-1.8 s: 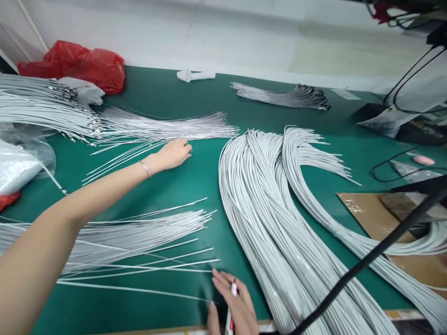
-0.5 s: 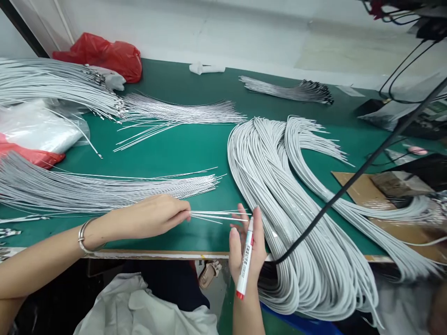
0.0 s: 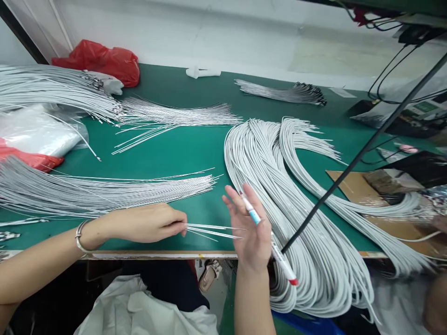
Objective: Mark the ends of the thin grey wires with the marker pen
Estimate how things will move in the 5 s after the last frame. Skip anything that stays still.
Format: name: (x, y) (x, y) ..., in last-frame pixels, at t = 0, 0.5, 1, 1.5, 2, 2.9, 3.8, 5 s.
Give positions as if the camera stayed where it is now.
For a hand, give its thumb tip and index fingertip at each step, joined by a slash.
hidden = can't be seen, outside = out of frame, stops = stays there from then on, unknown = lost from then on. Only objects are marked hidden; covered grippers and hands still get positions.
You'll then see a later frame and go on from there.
white marker pen with red end: (271, 242) (270, 261) (250, 268) (254, 261) (258, 273) (254, 295) (268, 296) (269, 281)
small bunch of thin grey wires: (166, 225) (165, 224) (160, 229) (153, 227) (157, 231) (167, 232) (169, 246) (174, 226)
left hand: (186, 227)/(177, 239) (215, 224)/(209, 238) (212, 238)/(206, 245) (205, 230)/(206, 234) (222, 237)/(219, 246) (229, 235)/(225, 247) (232, 256)/(215, 265) (225, 236)/(217, 243)
right hand: (264, 219)/(247, 187) (253, 227)/(248, 206) (219, 226)/(222, 247) (226, 221)/(223, 243) (226, 229)/(224, 249) (233, 250)/(245, 227) (237, 243)/(240, 263) (240, 238)/(238, 244)

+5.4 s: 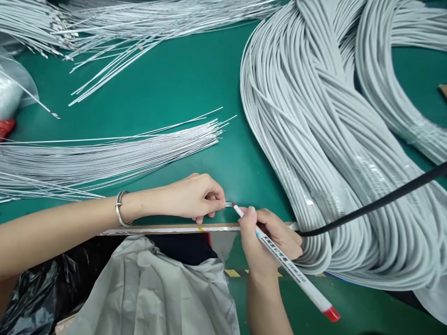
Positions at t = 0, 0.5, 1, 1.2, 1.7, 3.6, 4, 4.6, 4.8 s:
white marker pen with red end: (285, 262) (287, 264) (302, 272) (295, 290) (249, 314) hidden (240, 210) (241, 239) (240, 243)
small bunch of thin grey wires: (161, 202) (159, 203) (156, 204) (158, 204) (159, 226) (136, 37) hidden hidden hidden
left hand: (227, 209)/(218, 217) (226, 210)/(218, 218) (227, 208)/(218, 219) (234, 204)/(230, 215) (311, 244)/(298, 265) (178, 58)/(171, 64) (153, 149)/(146, 153) (142, 146)/(143, 141) (140, 147)/(138, 149)
right hand: (246, 207)/(240, 219) (245, 209)/(241, 224) (273, 219)/(259, 215) (288, 222)/(267, 205) (200, 226)/(191, 229) unknown

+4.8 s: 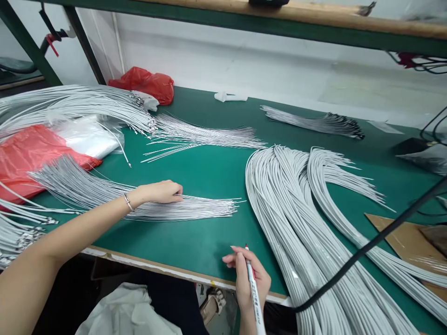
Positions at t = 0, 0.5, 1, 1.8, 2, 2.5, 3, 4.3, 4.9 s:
white marker pen with red end: (254, 292) (252, 293) (256, 306) outside outside outside outside outside outside
small bunch of thin grey wires: hidden (166, 177) (195, 248) (197, 249) (196, 249) (186, 254) (189, 254) (208, 246) (192, 233)
left hand: (183, 199)/(179, 199) (182, 180)/(176, 188) (206, 256)/(197, 262) (253, 270)/(237, 278) (258, 279)/(244, 288) (258, 297)/(250, 296) (264, 293)/(251, 303) (280, 278)/(265, 286) (255, 262)/(240, 266)
right hand: (238, 252)/(231, 250) (237, 251)/(230, 249) (235, 247)/(223, 254) (262, 284)/(281, 258) (267, 287)/(266, 284) (264, 280)/(265, 311) (270, 286)/(270, 313) (259, 284)/(291, 269) (298, 296)/(287, 283)

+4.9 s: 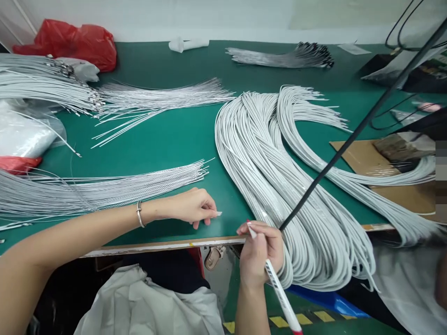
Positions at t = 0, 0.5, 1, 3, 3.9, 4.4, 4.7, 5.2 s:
white marker pen with red end: (275, 280) (255, 254) (252, 253) hidden hidden (212, 241) (211, 248) (210, 251)
small bunch of thin grey wires: (157, 210) (168, 212) (168, 212) (123, 91) hidden hidden hidden hidden
left hand: (223, 218)/(211, 226) (220, 218)/(211, 226) (220, 217)/(209, 226) (129, 93)/(138, 97) (153, 169)/(147, 171) (145, 177)/(144, 181) (137, 193)/(136, 180) (132, 191)/(124, 191)
right hand: (259, 235)/(250, 227) (231, 219)/(227, 227) (230, 217)/(226, 227) unknown

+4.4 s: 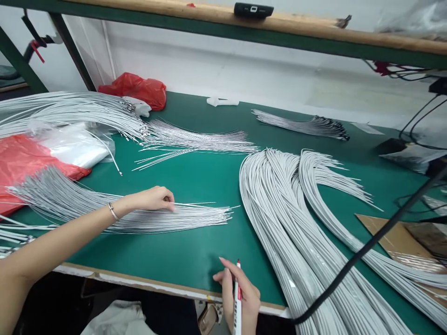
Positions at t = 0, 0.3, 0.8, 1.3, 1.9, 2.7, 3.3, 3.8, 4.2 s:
white marker pen with red end: (238, 300) (236, 308) (235, 312) (233, 313) (232, 311) (232, 311) (241, 306) outside outside
small bunch of thin grey wires: hidden hidden hidden hidden (151, 204) (151, 201) (168, 254) (184, 255) (177, 257)
left hand: (176, 206)/(172, 209) (165, 220)/(165, 206) (161, 216)/(153, 214) (160, 216)/(151, 215) (160, 205)/(153, 213) (157, 200)/(152, 208) (165, 264)/(163, 265) (218, 268)/(202, 275) (231, 277)/(211, 283)
right hand: (225, 271)/(219, 259) (224, 273)/(219, 261) (223, 274)/(218, 262) (222, 273)/(217, 262) (222, 273)/(216, 261) (221, 273)/(216, 261) (223, 250)/(211, 255) (270, 293)/(287, 262) (239, 283)/(264, 255)

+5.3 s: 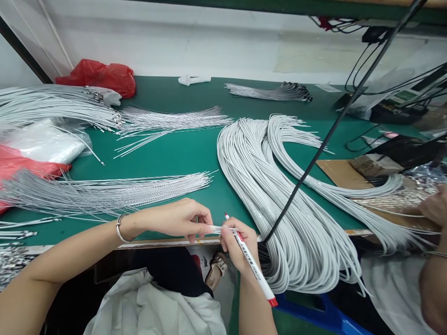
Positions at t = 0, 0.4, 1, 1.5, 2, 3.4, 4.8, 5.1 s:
white marker pen with red end: (251, 262) (251, 261) (237, 260) (246, 257) (253, 261) (244, 256) (233, 270) (262, 258)
small bunch of thin grey wires: (164, 223) (164, 223) (170, 211) (168, 212) (165, 219) (162, 220) (172, 221) (174, 222)
left hand: (218, 233)/(208, 237) (223, 231)/(210, 239) (224, 214)/(213, 222) (228, 217)/(219, 225) (227, 235)/(220, 229) (214, 229)/(205, 241) (231, 221)/(222, 232) (234, 223)/(224, 234)
right hand: (219, 226)/(223, 243) (223, 222)/(226, 240) (223, 222)/(233, 198) (226, 221)/(226, 212) (222, 222)/(226, 242) (218, 221)/(226, 242) (228, 228)/(233, 205) (232, 228)/(233, 216)

